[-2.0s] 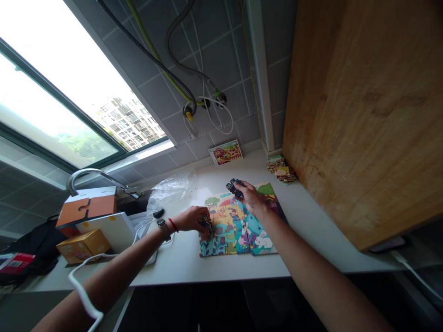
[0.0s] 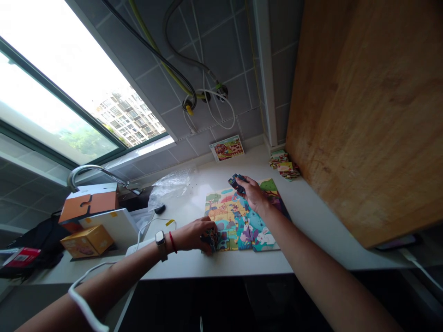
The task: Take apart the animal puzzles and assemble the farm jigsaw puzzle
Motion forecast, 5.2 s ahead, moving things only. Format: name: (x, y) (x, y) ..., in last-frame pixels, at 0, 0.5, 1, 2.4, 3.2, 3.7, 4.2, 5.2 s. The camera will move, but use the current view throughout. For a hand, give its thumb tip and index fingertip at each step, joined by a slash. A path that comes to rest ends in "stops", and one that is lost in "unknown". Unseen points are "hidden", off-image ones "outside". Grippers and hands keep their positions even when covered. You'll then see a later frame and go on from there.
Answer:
stack of jigsaw pieces: (237, 184) (237, 185) (237, 184) (237, 185) (233, 191) (237, 197) (237, 198) (241, 191)
bunch of teal jigsaw pieces: (210, 238) (209, 237) (211, 235) (220, 232) (223, 192) hidden hidden hidden
left hand: (213, 257)/(216, 235) (211, 254)/(213, 232) (210, 250)/(212, 229) (223, 247)/(227, 222) (233, 197)/(225, 185) (233, 206)/(223, 182) (233, 214)/(221, 180) (200, 180)/(190, 177)
right hand: (235, 179)/(237, 178) (234, 179)/(237, 178) (234, 179)/(237, 178) (235, 179)/(236, 178) (229, 180)/(227, 181) (219, 204)/(221, 187) (223, 209)/(221, 189) (222, 198)/(229, 183)

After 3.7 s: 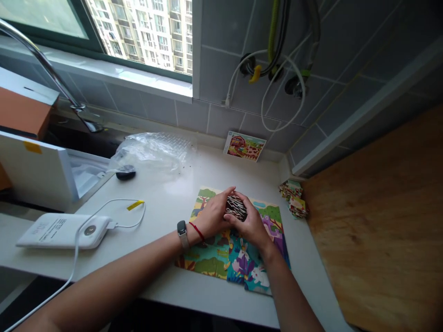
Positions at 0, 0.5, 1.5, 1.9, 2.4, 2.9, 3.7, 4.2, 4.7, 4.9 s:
stack of jigsaw pieces: (235, 207) (235, 208) (243, 202) (249, 206) (239, 215) (255, 197) (249, 194) (223, 175) stops
small clear plastic bag: (179, 151) (179, 151) (179, 149) (233, 166) (241, 170) (254, 184) (243, 187) (218, 173) stops
left hand: (233, 219)/(236, 188) (229, 229)/(235, 184) (203, 166)/(189, 154) (228, 194)/(234, 193) (223, 194)/(237, 176) (234, 215)/(244, 189) (232, 207)/(239, 195) (214, 188)/(208, 169) (245, 234)/(250, 222) (234, 231)/(248, 230)
right hand: (224, 215)/(231, 192) (223, 220)/(230, 194) (230, 208)/(240, 192) (250, 204)/(242, 189) (240, 219)/(240, 189) (247, 200)/(272, 179) (247, 203)/(241, 191) (272, 203)/(268, 200) (286, 224)/(281, 219) (254, 274)/(252, 246)

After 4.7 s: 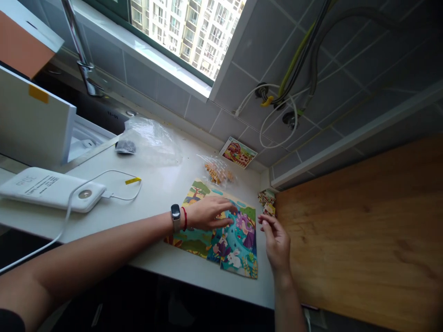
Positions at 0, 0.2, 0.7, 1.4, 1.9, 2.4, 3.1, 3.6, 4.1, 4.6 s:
stack of teal and purple jigsaw pieces: (219, 242) (219, 242) (217, 241) (217, 241) (219, 218) (218, 221) (226, 211) (222, 216) stops
white rabbit jigsaw section: (237, 261) (237, 261) (237, 261) (237, 261) (237, 261) (237, 261) (237, 261) (237, 261) (232, 255) (236, 245)
left hand: (233, 222)/(238, 213) (220, 220)/(232, 222) (221, 211)/(227, 215) (226, 209)/(228, 209) (224, 204)/(230, 197) (225, 204)/(230, 192) (235, 223)/(239, 207) (229, 210)/(233, 210) (229, 210)/(229, 208) (229, 208)/(228, 207)
right hand: (263, 220)/(259, 217) (232, 254)/(233, 234) (215, 261)/(213, 240) (224, 254)/(216, 245) (211, 245)/(209, 225) (215, 237)/(211, 223) (231, 212)/(232, 210) (245, 247)/(249, 222) (235, 268)/(233, 239) (244, 258)/(235, 239)

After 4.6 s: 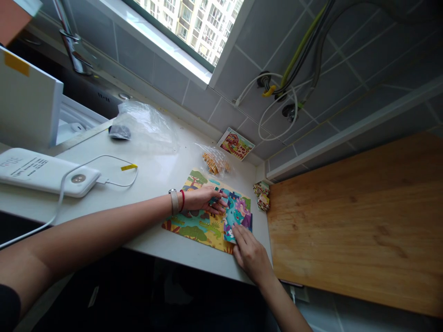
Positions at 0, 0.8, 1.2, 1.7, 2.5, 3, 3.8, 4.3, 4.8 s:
white rabbit jigsaw section: (233, 231) (222, 195) hidden hidden hidden hidden hidden hidden hidden
purple jigsaw section: (245, 217) (245, 217) (245, 217) (246, 217) (256, 216) (251, 226) (248, 242) (246, 247) (223, 200)
left hand: (226, 197)/(225, 196) (228, 183)/(233, 196) (228, 197)/(225, 194) (224, 190)/(223, 191) (224, 192)/(223, 190) (225, 192)/(221, 192) stops
right hand: (239, 243)/(230, 226) (221, 204)/(222, 184) (237, 217)/(247, 194) (241, 247)/(245, 209) (253, 216)/(253, 209) (249, 230)/(251, 218) (248, 244)/(250, 237) (245, 248)/(253, 244) (225, 201)/(229, 198)

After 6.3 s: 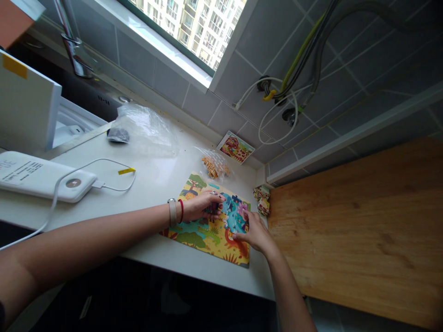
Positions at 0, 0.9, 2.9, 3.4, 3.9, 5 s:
stack of teal and purple jigsaw pieces: (215, 207) (214, 207) (213, 207) (214, 208) (213, 207) (212, 198)
blue jigsaw section: (236, 216) (235, 210) (234, 208) (234, 208) (233, 207) (230, 206)
left hand: (229, 202)/(225, 200) (230, 201)/(224, 202) (230, 199)/(222, 202) (229, 199)/(223, 202) (229, 198)/(222, 201) (220, 188)/(219, 191)
right hand: (234, 236)/(241, 211) (236, 221)/(240, 206) (234, 209)/(238, 209) (232, 208)/(240, 206) (236, 206)/(239, 205) (231, 206)/(237, 204)

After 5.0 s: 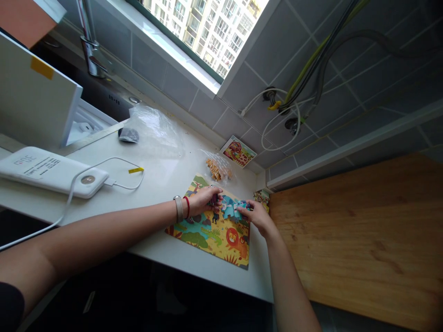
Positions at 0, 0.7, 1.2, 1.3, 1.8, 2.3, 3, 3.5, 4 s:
stack of teal and purple jigsaw pieces: (216, 200) (216, 199) (216, 195) (217, 196) (224, 206) (222, 209) (217, 210) (228, 209) (216, 183)
left hand: (223, 191)/(222, 194) (222, 190)/(222, 191) (228, 193)/(223, 193) (230, 193)/(223, 193) (234, 223)/(235, 208) (229, 227)/(237, 203) (221, 221)/(232, 201) (233, 215)/(229, 208) (221, 185)/(208, 185)
right hand: (234, 209)/(239, 207) (219, 214)/(229, 206) (222, 212)/(229, 210) (223, 213)/(229, 211) (224, 213)/(223, 212) (226, 217)/(224, 197) (212, 217)/(216, 198) (223, 210)/(228, 197) (248, 200)/(249, 193)

